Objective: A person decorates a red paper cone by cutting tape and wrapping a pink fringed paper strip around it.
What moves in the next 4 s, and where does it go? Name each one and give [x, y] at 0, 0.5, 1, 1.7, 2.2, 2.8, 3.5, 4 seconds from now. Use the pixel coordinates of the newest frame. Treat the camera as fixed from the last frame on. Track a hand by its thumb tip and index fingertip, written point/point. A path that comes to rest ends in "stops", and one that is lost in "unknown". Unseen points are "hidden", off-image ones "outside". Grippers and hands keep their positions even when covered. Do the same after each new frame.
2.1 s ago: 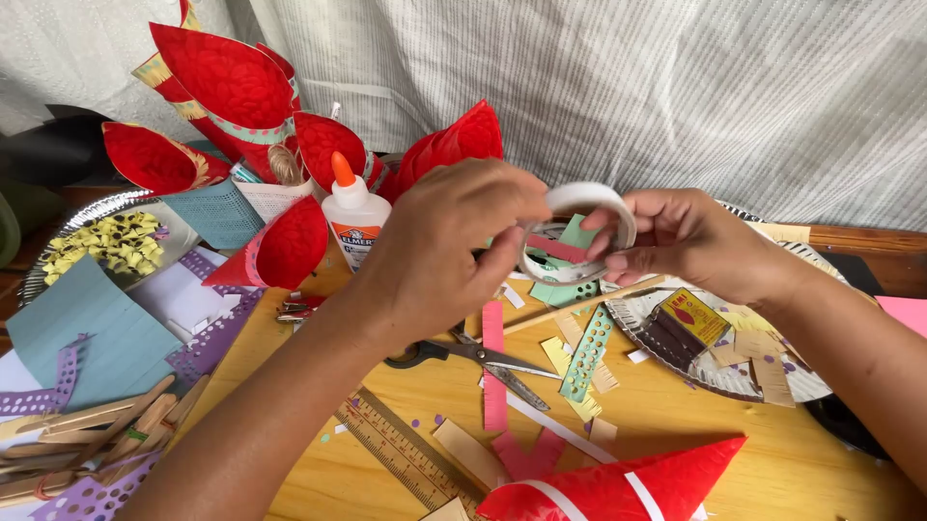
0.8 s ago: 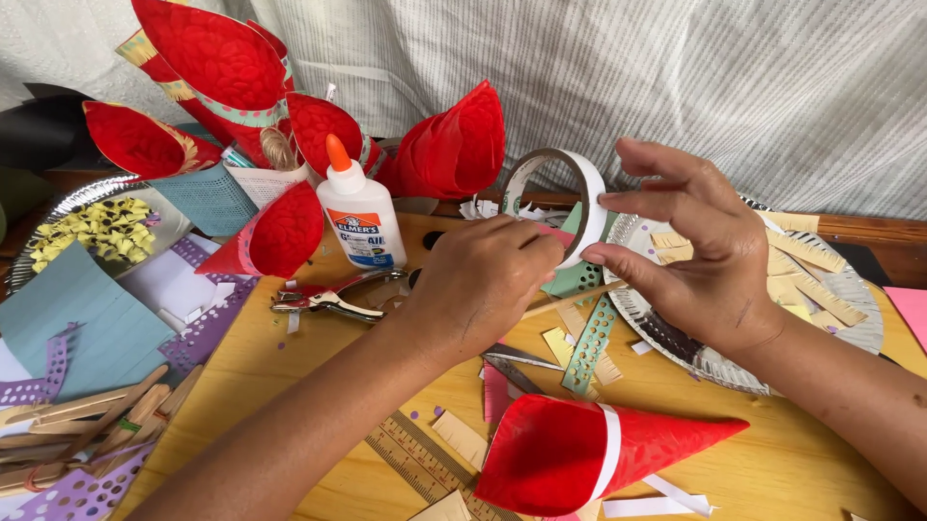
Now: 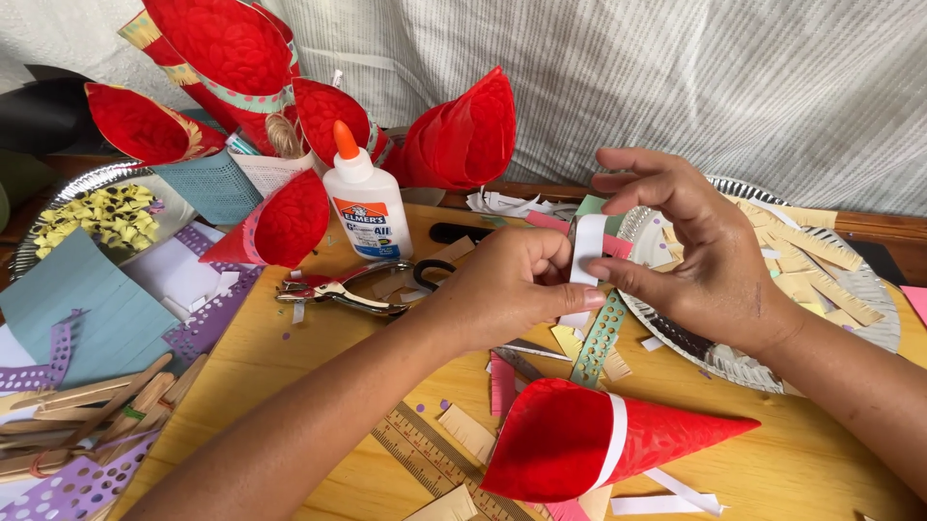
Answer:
roll of white tape: [584, 265] [567, 265] [567, 265] [571, 264] [572, 266] [569, 279] [567, 280] [560, 280]
black-handled scissors: [507, 352] [469, 330] [472, 334] [428, 244] [432, 246] [484, 255] [490, 261] [432, 255]
left hand: [603, 299]/[588, 291] [436, 288]/[432, 286] [407, 326]/[413, 328] [369, 284]/[418, 228] [371, 287]/[431, 237] [415, 283]/[492, 228] [439, 289]/[504, 245] [351, 303]/[429, 242]
right hand: [594, 270]/[611, 215] [593, 266]/[595, 208] [593, 265]/[599, 204] [592, 267]/[592, 206] [591, 273]/[595, 206] [589, 289]/[588, 219] [585, 299]/[579, 226] [579, 297]/[587, 213]

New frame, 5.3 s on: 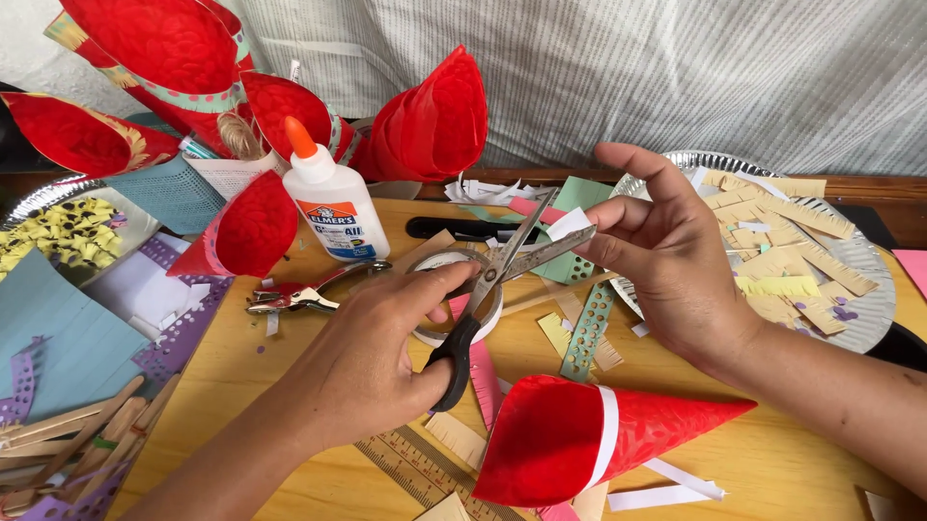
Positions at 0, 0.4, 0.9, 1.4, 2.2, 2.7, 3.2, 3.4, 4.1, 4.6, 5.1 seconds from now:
black-handled scissors: [485, 287] [499, 300] [500, 300] [500, 302] [499, 302] [498, 301] [499, 302] [498, 302] [445, 276] [440, 298] [357, 315]
small white tape piece: [569, 226] [561, 248] [553, 257] [553, 259] [552, 259] [551, 262] [553, 264] [555, 266] [570, 220] [546, 257] [514, 304]
small white tape piece: hidden hidden hidden hidden hidden hidden hidden hidden [485, 236] [481, 270] hidden
left hand: [451, 353]/[480, 268] [463, 369]/[498, 273] [461, 368]/[501, 269] [467, 367]/[497, 271] [446, 360]/[496, 272] [450, 357]/[497, 277] [442, 351]/[494, 276] [432, 348]/[493, 280] [404, 338]/[406, 282] [448, 310]/[457, 266] [497, 318]/[491, 312]
right hand: [581, 244]/[601, 154] [575, 264]/[601, 163] [568, 272]/[592, 171] [567, 273]/[590, 175] [567, 274]/[588, 175] [572, 271]/[601, 166] [569, 276]/[611, 154] [567, 276]/[612, 154] [590, 226]/[613, 137] [578, 265]/[585, 153] [562, 322]/[559, 188]

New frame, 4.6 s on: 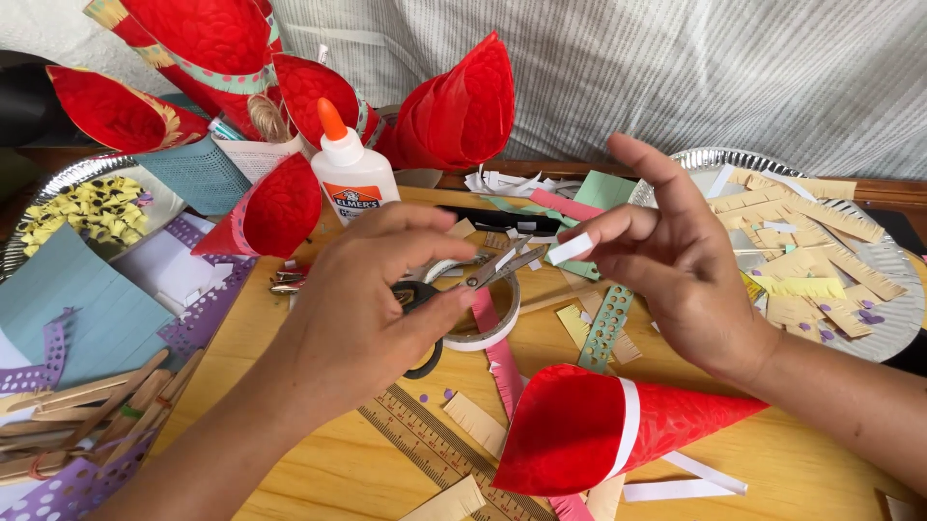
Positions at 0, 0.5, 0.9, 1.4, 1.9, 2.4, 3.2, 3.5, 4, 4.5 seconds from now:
black-handled scissors: [466, 284] [390, 295] stops
red paper cone with white tape: [616, 428] [616, 428] [616, 428] [626, 346] [639, 371] [632, 379] [635, 391] [635, 389] [639, 397] [635, 401]
small white tape piece: [569, 249] [537, 294] [505, 270] [489, 273] [533, 329] [536, 337] [534, 339] stops
left hand: [471, 297]/[481, 254] [520, 306]/[514, 301] [479, 281]/[480, 286] [481, 291]/[474, 288] [520, 334]/[505, 337] [527, 344]/[510, 354] [520, 347]/[503, 358] [518, 348]/[501, 358] [518, 349]/[497, 360] [518, 357]/[496, 369]
right hand: [601, 258]/[614, 147] [584, 313]/[588, 180] [572, 323]/[561, 267] [589, 343]/[586, 339] [571, 334]/[558, 319] [566, 343]/[544, 329] [554, 361]/[538, 349] [553, 359]/[542, 352] [550, 359]/[530, 351] [555, 351]/[536, 356]

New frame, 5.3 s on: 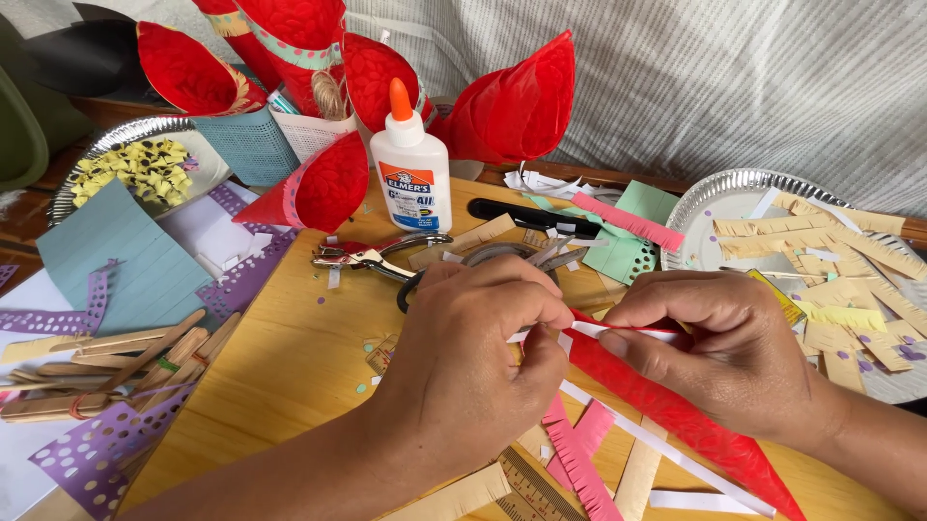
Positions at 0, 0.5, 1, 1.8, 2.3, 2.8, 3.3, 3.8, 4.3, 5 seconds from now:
red paper cone with white tape: [678, 405] [669, 421] [680, 429] [676, 403] [638, 356] [634, 360] [615, 367] [768, 328] [654, 384] [633, 392]
small white tape piece: [585, 330] [583, 342] [594, 347] [603, 318] hidden hidden hidden hidden hidden hidden
left hand: [544, 332]/[559, 336] [596, 354]/[582, 343] [586, 349]/[584, 364] [582, 343]/[572, 359] [645, 258]/[632, 273] [635, 273]/[629, 274] [625, 286]/[610, 292] [584, 251]/[583, 254] [545, 254]/[522, 267] [536, 253]/[528, 260]
right hand: [604, 341]/[606, 350] [609, 346]/[599, 352] [603, 353]/[597, 358] [613, 316]/[620, 341] [692, 267]/[672, 283] [655, 252]/[659, 281] [646, 266]/[642, 288] [802, 255]/[784, 257] [667, 317]/[659, 307] [614, 350]/[608, 345]

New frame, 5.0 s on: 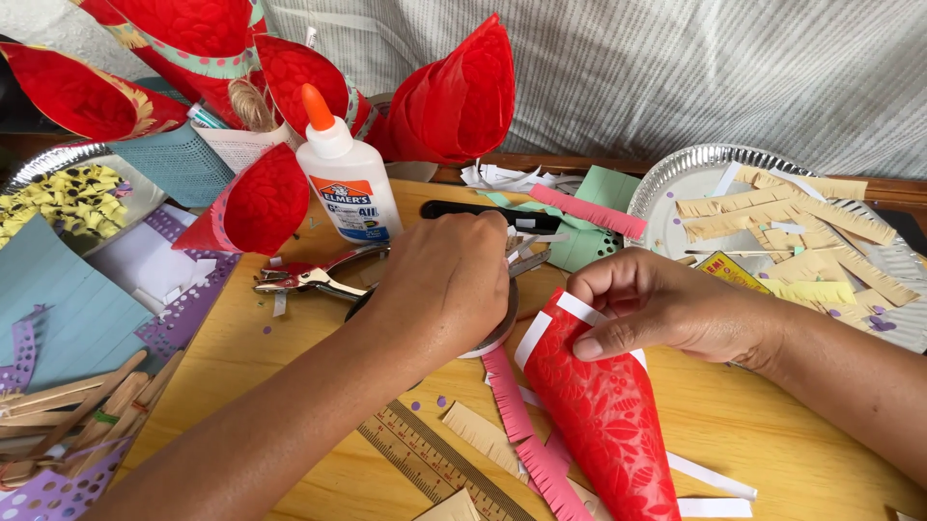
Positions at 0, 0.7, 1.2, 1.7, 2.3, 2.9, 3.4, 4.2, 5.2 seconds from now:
red paper cone with white tape: [601, 398] [604, 394] [620, 374] [635, 375] [633, 377] [632, 376] [621, 369] [617, 372] [613, 377]
small white tape piece: hidden [535, 248] [586, 250] [590, 251] [586, 257] [575, 247] [579, 262] stops
left hand: [493, 255]/[487, 262] [511, 245]/[509, 257] [572, 249]/[571, 270] [578, 263]/[578, 269] [574, 266]/[570, 276] [562, 251]/[566, 269] [566, 265]/[548, 289] stops
right hand: [579, 355]/[574, 349] [585, 354]/[571, 345] [585, 312]/[562, 300] [590, 303]/[577, 294] [586, 302]/[582, 299] [587, 302]/[572, 295] [585, 287]/[572, 276] [583, 292]/[570, 280] [604, 256]/[580, 279]

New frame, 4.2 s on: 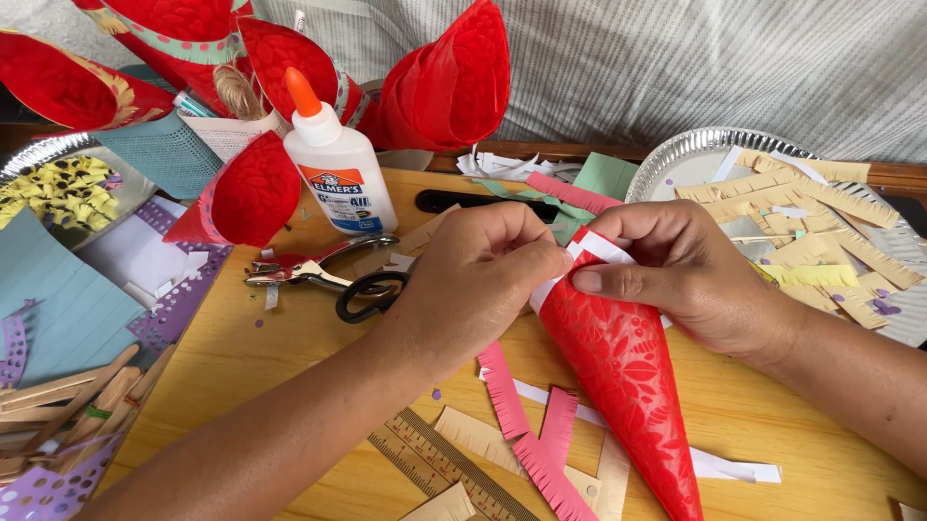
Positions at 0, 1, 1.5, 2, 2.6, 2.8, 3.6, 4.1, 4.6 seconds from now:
black-handled scissors: [374, 297] [374, 297] [374, 297] [374, 297] [374, 297] [374, 297] [374, 297] [430, 292] [461, 290]
red paper cone with white tape: [618, 365] [614, 370] [615, 377] [631, 372] [636, 376] [623, 368] [653, 386] [673, 337] [670, 351]
small white tape piece: [574, 252] [577, 255] [576, 268] [591, 270] [589, 281] [589, 274] [593, 269] hidden hidden
left hand: [559, 256]/[547, 283] [561, 259]/[543, 284] [573, 261]/[555, 284] [573, 268]/[554, 292] [572, 263]/[545, 293] [568, 258]/[541, 288] [587, 220]/[552, 287] [571, 259]/[514, 301] [382, 317]/[394, 285]
right hand: [583, 283]/[570, 271] [604, 246]/[580, 270] [595, 252]/[581, 280] [615, 252]/[591, 282] [608, 255]/[596, 280] [623, 248]/[623, 219] [589, 284]/[607, 252] [627, 228]/[637, 225] [656, 228]/[638, 224]

